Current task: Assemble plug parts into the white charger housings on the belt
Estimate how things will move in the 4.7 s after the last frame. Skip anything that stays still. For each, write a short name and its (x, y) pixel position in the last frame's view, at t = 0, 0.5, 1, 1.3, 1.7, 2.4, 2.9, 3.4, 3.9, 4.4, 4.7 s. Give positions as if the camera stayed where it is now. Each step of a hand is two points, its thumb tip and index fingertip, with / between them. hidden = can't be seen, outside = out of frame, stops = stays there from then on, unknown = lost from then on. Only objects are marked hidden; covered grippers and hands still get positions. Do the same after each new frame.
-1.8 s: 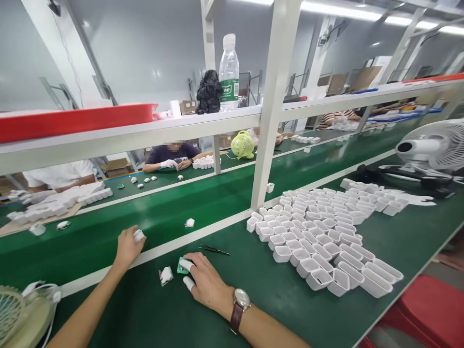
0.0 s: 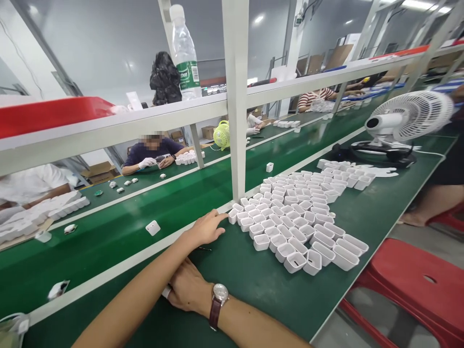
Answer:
white charger housing: (233, 216) (208, 219) (108, 302) (96, 313) (96, 313) (96, 313) (97, 313) (97, 313) (105, 309) (116, 317) (119, 321)
white plug circuit module: (156, 279) (171, 272) (145, 288) (148, 286) (161, 268) (160, 269) (165, 274) stops
white plug circuit module: (157, 290) (157, 296) (157, 296) (157, 296) (167, 277) hidden hidden (178, 265) stops
white plug circuit module: (58, 289) (58, 289) (58, 289) (58, 289) (58, 289) (108, 261) (113, 292) outside outside (20, 338) outside
left hand: (223, 228)/(228, 216) (204, 221)/(204, 224) (117, 300)/(120, 286) (138, 296)/(146, 280) (155, 275)/(159, 262) (119, 260)/(117, 247) (143, 281)/(146, 262) (100, 305)/(100, 278) (108, 318)/(108, 287) (118, 330)/(117, 297) (120, 332)/(119, 296)
right hand: (161, 286)/(157, 277) (170, 273)/(163, 271) (153, 293)/(144, 283) (160, 275)/(151, 265) (160, 289)/(162, 288) (164, 276)/(157, 263) (172, 263)/(161, 254) (147, 329)/(129, 314) (145, 325)/(133, 315) (148, 309)/(131, 292) (143, 320)/(121, 303)

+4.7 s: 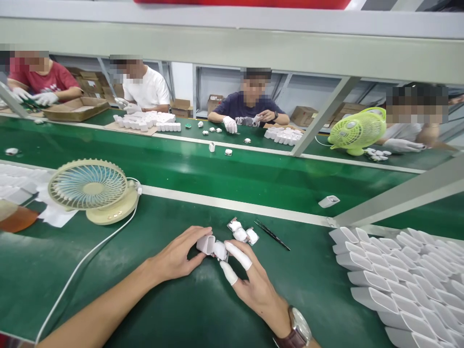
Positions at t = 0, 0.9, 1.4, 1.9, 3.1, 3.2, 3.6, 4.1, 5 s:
white charger housing: (207, 245) (207, 249) (212, 252) (217, 252) (212, 252) (212, 252) (215, 250) (205, 191) (250, 194)
left hand: (202, 251)/(213, 228) (205, 256)/(215, 232) (208, 260)/(218, 236) (210, 260)/(217, 254) (215, 258)/(214, 235) (215, 259)/(214, 233) (210, 248)/(209, 238) (203, 191)/(200, 185) (362, 292)/(359, 287)
right hand: (228, 263)/(225, 241) (226, 264)/(222, 241) (222, 266)/(219, 239) (225, 261)/(218, 247) (219, 264)/(215, 246) (218, 264)/(215, 245) (226, 259)/(227, 235) (247, 244)/(239, 231) (220, 260)/(221, 245)

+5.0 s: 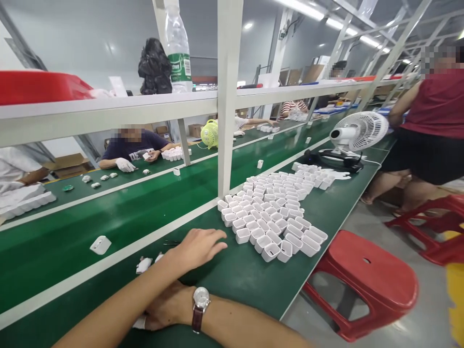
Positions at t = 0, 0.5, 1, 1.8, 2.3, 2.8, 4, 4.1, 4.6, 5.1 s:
white charger housing: hidden (218, 239) (98, 302) (97, 304) (96, 306) (100, 316) (108, 317) stops
white plug circuit module: hidden hidden (135, 302) (125, 315) (128, 319) (122, 309) (121, 310) (124, 310) hidden hidden
left hand: (221, 242)/(223, 239) (213, 246)/(214, 247) (89, 309)/(96, 301) (104, 319)/(90, 284) (100, 314)/(97, 290) (102, 324)/(99, 294) (110, 332)/(112, 296) (109, 330)/(112, 298) (106, 328)/(111, 320) (104, 328)/(111, 322)

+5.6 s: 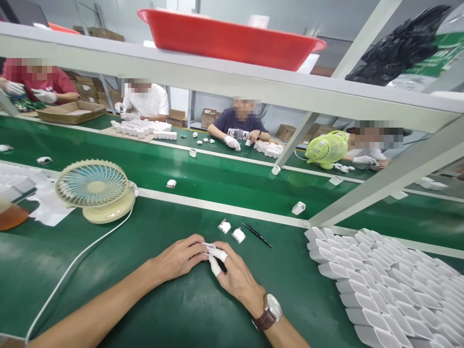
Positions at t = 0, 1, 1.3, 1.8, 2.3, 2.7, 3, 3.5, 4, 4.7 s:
white charger housing: (209, 248) (208, 249) (210, 247) (210, 246) (211, 244) (209, 244) (204, 238) stops
black tweezers: (257, 234) (257, 234) (257, 234) (257, 234) (257, 234) (257, 234) (250, 224) (262, 237) (230, 252) (227, 259)
left hand: (205, 255)/(208, 253) (206, 255)/(209, 241) (207, 253)/(209, 235) (208, 249)/(208, 234) (210, 251)/(209, 234) (208, 251)/(207, 232) (205, 242)/(202, 226) (207, 241)/(204, 229) (208, 243)/(205, 233) (210, 243)/(208, 233)
right hand: (214, 257)/(206, 244) (216, 256)/(212, 248) (216, 257)/(212, 244) (212, 258)/(213, 234) (215, 252)/(210, 237) (222, 248)/(217, 234) (259, 236)/(251, 230) (247, 230)/(245, 216) (221, 251)/(214, 240) (219, 255)/(210, 241)

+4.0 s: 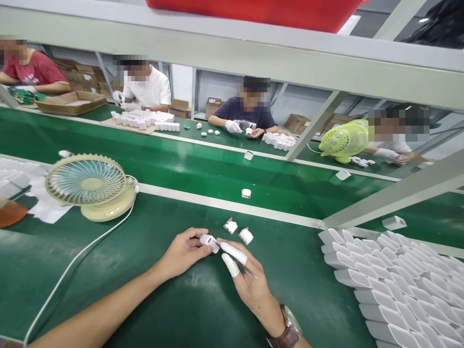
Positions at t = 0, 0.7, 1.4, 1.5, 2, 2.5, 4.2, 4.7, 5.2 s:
white charger housing: (209, 243) (210, 242) (207, 240) (207, 240) (210, 241) (230, 262) (349, 212) stops
white plug circuit module: (246, 193) (246, 193) (246, 193) (246, 193) (246, 193) (246, 193) (246, 193) (284, 175) (305, 164)
black tweezers: (238, 260) (234, 268) (231, 268) (231, 268) (256, 243) hidden hidden hidden hidden
left hand: (213, 246)/(209, 234) (215, 247)/(213, 235) (214, 246)/(211, 234) (214, 245)/(210, 234) (209, 241)/(207, 229) (209, 261)/(222, 260) (302, 201)/(310, 197) unknown
right hand: (227, 257)/(219, 246) (225, 261)/(215, 247) (224, 262)/(214, 247) (224, 261)/(215, 246) (256, 240)/(245, 224) (256, 238)/(249, 227) unknown

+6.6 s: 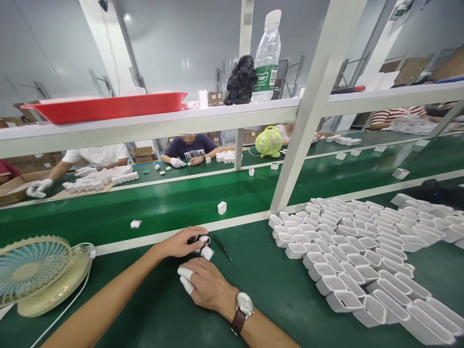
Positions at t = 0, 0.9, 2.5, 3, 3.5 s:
white charger housing: hidden hidden (299, 253) (181, 235) (161, 267)
white plug circuit module: (204, 240) (191, 242) stops
white plug circuit module: (136, 223) (150, 222) hidden hidden hidden
left hand: (203, 241)/(209, 232) (155, 221)/(152, 213) (298, 257)/(293, 261) (179, 240)/(178, 240) (143, 266)/(156, 262)
right hand: (185, 274)/(178, 265) (224, 244)/(215, 238) unknown

